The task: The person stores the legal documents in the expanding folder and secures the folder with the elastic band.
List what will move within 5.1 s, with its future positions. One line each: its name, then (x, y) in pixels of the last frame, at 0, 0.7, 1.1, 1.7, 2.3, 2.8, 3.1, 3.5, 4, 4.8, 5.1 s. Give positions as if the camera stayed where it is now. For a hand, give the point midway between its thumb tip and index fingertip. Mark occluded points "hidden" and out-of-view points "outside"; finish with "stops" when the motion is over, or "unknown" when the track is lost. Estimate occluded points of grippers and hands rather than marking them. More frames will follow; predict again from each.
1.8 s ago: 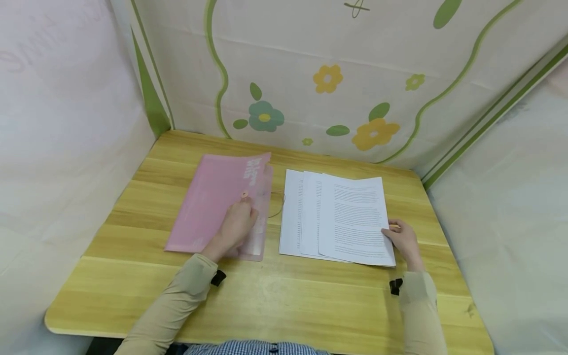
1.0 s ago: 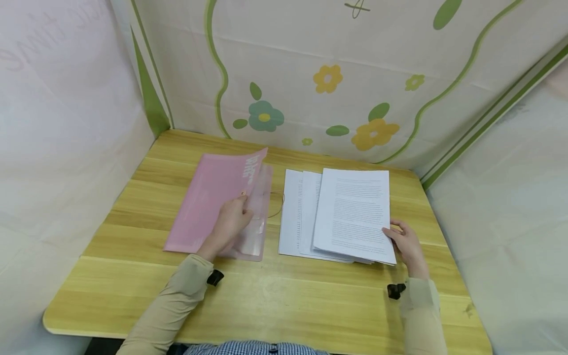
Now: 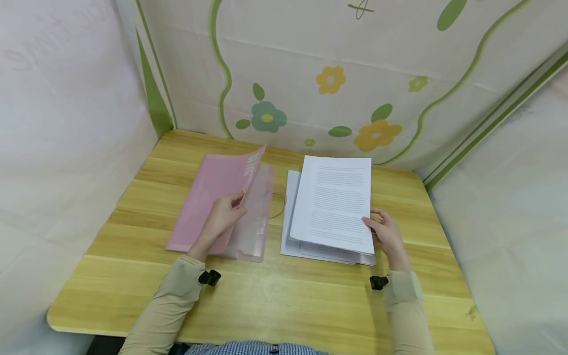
white printed document: (335, 200) (318, 197) (308, 197) (295, 199) (285, 201) (279, 199) (274, 198) (270, 200) (268, 202) (262, 199) (258, 199)
right hand: (366, 214) (350, 209) (340, 209) (329, 210) (318, 209) (312, 206) (309, 206) (305, 205) (304, 204) (300, 203) (295, 203)

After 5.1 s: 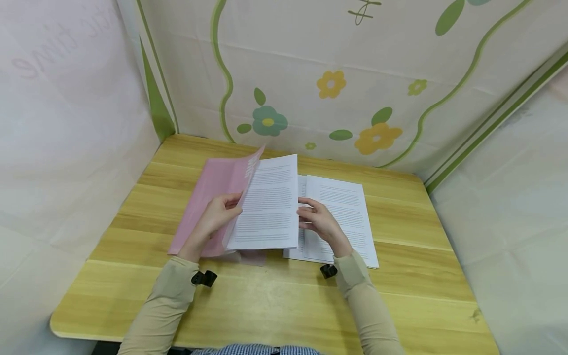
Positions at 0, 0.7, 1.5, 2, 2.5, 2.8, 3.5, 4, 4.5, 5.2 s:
white printed document: (260, 202) (255, 201) (252, 201) (252, 200) (251, 199) (250, 200) (251, 201) (250, 201) (251, 201) (244, 198)
right hand: (297, 206) (290, 205) (286, 206) (286, 206) (284, 206) (282, 207) (283, 209) (283, 210) (283, 210) (272, 204)

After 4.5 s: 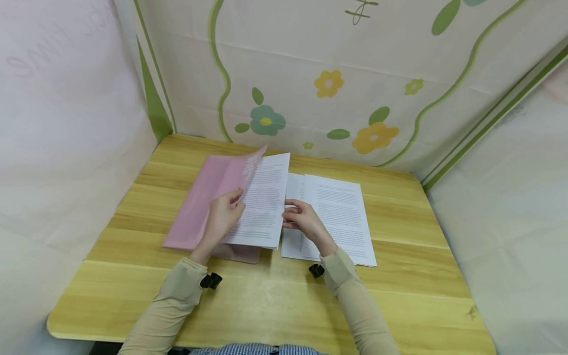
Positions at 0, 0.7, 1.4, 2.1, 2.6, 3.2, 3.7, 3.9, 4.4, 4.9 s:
white printed document: (249, 200) (242, 198) (239, 198) (235, 197) (233, 196) (234, 196) (231, 197) (231, 196) (231, 197) (227, 197)
right hand: (282, 209) (271, 203) (268, 204) (263, 201) (260, 201) (262, 204) (256, 199) (256, 200) (256, 202) (250, 201)

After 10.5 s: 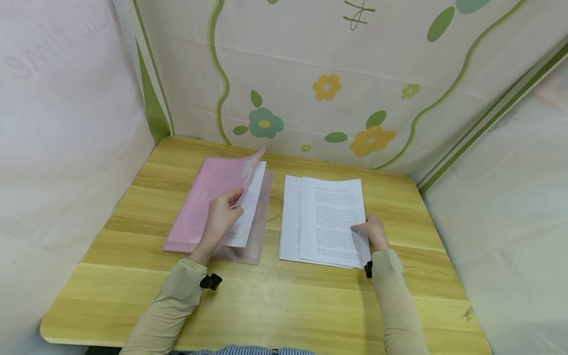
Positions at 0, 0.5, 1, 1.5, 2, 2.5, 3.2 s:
white printed document: (334, 221) (335, 221) (339, 220) (344, 217) (343, 215) (331, 213) (315, 211)
right hand: (360, 228) (364, 226) (371, 220) (376, 220) (375, 221) (362, 221) (345, 220)

